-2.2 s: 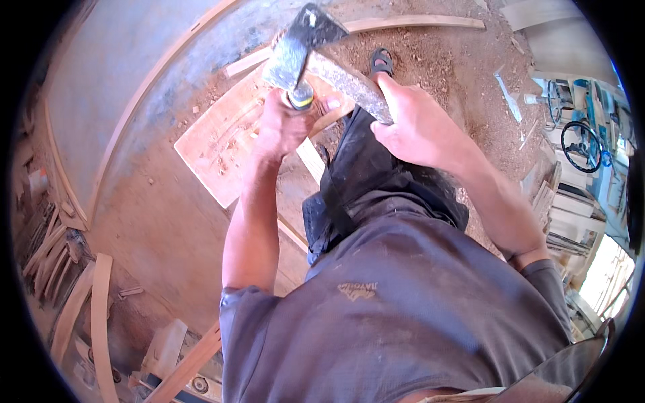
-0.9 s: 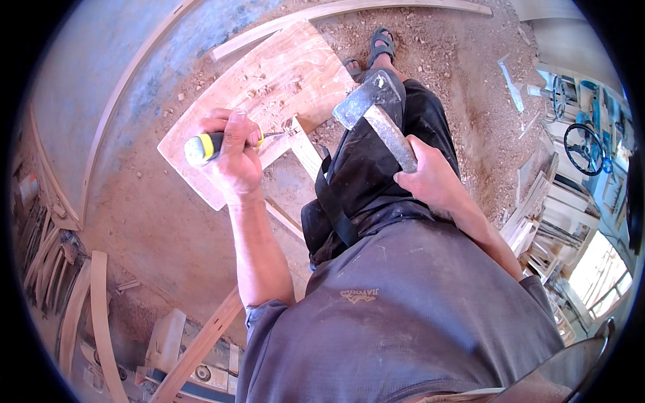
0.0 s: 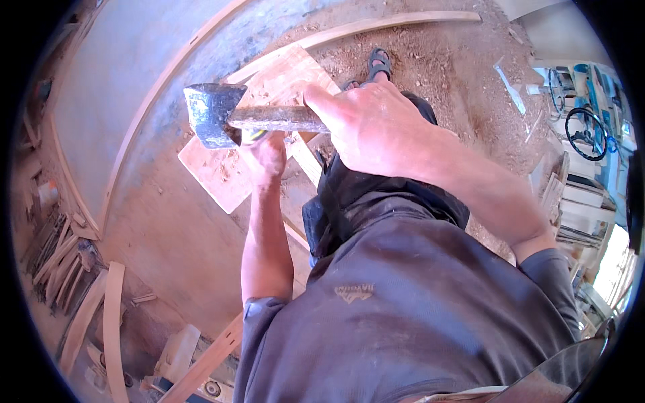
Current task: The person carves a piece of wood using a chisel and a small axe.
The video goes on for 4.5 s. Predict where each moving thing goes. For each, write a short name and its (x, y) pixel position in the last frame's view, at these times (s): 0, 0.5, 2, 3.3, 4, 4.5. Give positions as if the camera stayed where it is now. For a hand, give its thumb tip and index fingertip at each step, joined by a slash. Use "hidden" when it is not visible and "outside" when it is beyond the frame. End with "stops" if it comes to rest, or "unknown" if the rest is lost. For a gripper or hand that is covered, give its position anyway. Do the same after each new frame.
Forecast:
small axe with wooden handle: (260, 118) (269, 124) (354, 131) (358, 118) (405, 94) (447, 81)
chisel with yellow and black handle: (256, 136) (259, 138) (242, 125) (200, 160) (341, 120) (332, 119)
left hand: (281, 111)/(273, 115) (287, 118)/(280, 113) (247, 99)/(242, 107) (189, 142)/(182, 146) (378, 109)/(367, 101) (366, 106)/(355, 100)
right hand: (339, 128)/(322, 102) (348, 137)/(343, 119) (377, 169)/(377, 151) (371, 160)/(369, 143) (404, 143)/(405, 128) (415, 115)/(427, 100)

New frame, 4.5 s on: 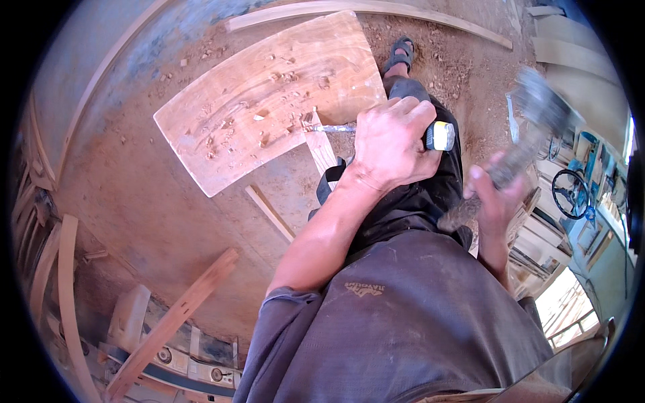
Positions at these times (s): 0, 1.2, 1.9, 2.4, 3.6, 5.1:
small axe with wooden handle: (520, 153) (476, 130) (465, 157) (489, 155) (467, 122) (430, 158)
chisel with yellow and black handle: (385, 132) (382, 116) (342, 162) (393, 127) (375, 113) (269, 90)
left hand: (430, 134)/(423, 124) (423, 112)/(413, 107) (344, 131)/(340, 134) (429, 128)/(424, 120) (411, 100)/(409, 102) (280, 56)/(271, 68)
right hand: (475, 167)/(490, 156) (462, 163)/(470, 141) (447, 191)/(455, 181) (462, 185)/(473, 178) (455, 165)/(461, 141) (429, 198)/(433, 176)

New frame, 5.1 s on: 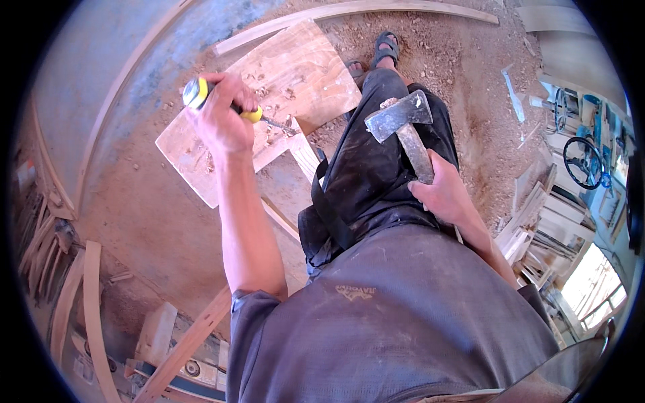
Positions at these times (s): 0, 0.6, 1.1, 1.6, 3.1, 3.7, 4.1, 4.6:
small axe with wooden handle: (411, 142) (421, 106) (331, 91) (349, 126) (395, 149) (391, 151) (389, 153) (388, 147)
chisel with yellow and black handle: (232, 106) (246, 102) (270, 106) (293, 120) (219, 148) (243, 127) (237, 133) (250, 111)
left hand: (235, 76)/(230, 87) (251, 68)/(249, 78) (297, 91)/(289, 94) (334, 111)/(322, 111) (207, 131)/(204, 134) (243, 104)/(237, 104) (227, 110)/(222, 120) (258, 84)/(252, 90)
right hand: (415, 183)/(418, 161) (417, 154)/(419, 124) (402, 129)/(403, 114) (401, 168)/(417, 135) (404, 191)/(408, 171) stops

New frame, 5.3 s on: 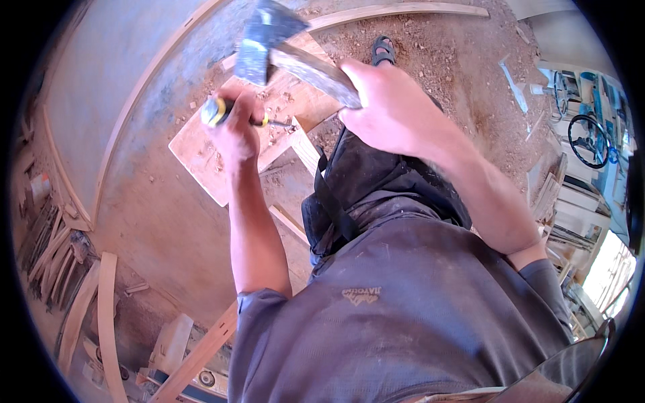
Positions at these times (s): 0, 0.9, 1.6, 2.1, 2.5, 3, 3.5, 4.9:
small axe with wooden handle: (299, 64) (371, 119) (373, 122) (373, 124) (375, 123) (375, 124) hidden (305, 126)
chisel with yellow and black handle: (243, 116) (232, 126) (239, 133) (252, 135) (260, 135) (259, 136) (258, 136) (282, 128)
left hand: (246, 95)/(241, 99) (233, 102)/(220, 110) (231, 105)/(224, 115) (252, 108)/(247, 108) (289, 108)/(284, 118) (274, 110)/(273, 119) (273, 109)/(272, 118) (322, 114)/(308, 110)
right hand: (351, 110)/(352, 87) (386, 161)/(390, 147) (388, 163)/(391, 146) stops

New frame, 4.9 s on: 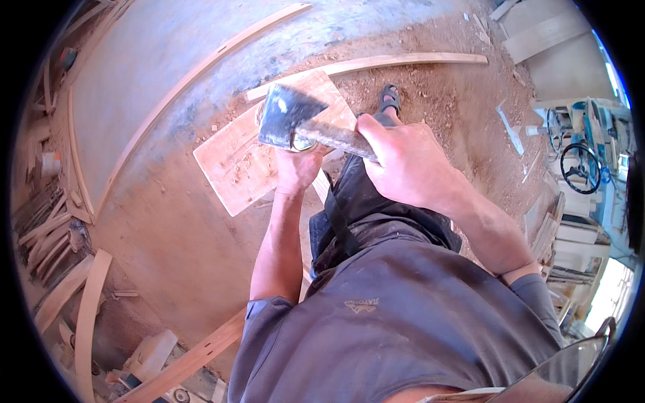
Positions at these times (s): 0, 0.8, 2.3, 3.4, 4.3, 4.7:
small axe with wooden handle: (322, 134) (407, 173) (326, 133) (412, 178) (412, 169) (405, 132)
chisel with yellow and black handle: (300, 144) (224, 177) hidden (233, 134) (301, 189) (302, 208)
left hand: (334, 136)/(323, 132) (221, 158)/(214, 167) (314, 118)/(304, 108) (222, 112)/(216, 110) (321, 188)/(308, 191) (317, 195)/(309, 196)
right hand: (374, 156)/(369, 133) (411, 208)/(413, 195) (374, 155)/(373, 137) (414, 209)/(416, 201) (416, 199)/(413, 189) (414, 157)/(411, 151)

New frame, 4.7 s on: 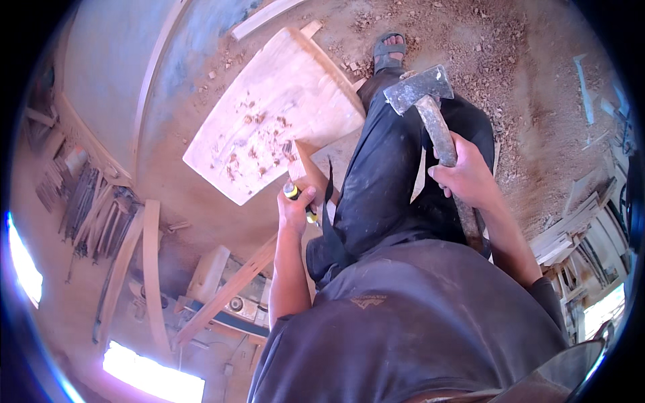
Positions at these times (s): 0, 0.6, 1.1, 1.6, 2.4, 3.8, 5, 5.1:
small axe with wooden handle: (433, 120) (467, 103) (432, 140) (392, 166) (258, 202) (355, 152) (242, 247) (215, 260)
chisel with yellow and black handle: (300, 203) (314, 177) (223, 229) (223, 209) (244, 167) (229, 203) (237, 203) (241, 200)
pale wooden beam with mortise holes: (313, 179) (324, 165) (322, 176) stops
left hand: (316, 186)/(310, 180) (340, 171)/(310, 172) (208, 215)/(186, 201) (210, 192)/(188, 181) (274, 147)/(263, 152) (216, 180)/(210, 188) (250, 178)/(236, 171) (247, 178)/(237, 171)
right hand: (435, 171)/(437, 152) (460, 144)/(463, 130) (422, 193)/(428, 170) (397, 221)/(406, 190) (335, 253)/(333, 244) (372, 215)/(378, 185) (317, 252)/(305, 247) (307, 269)/(293, 265)

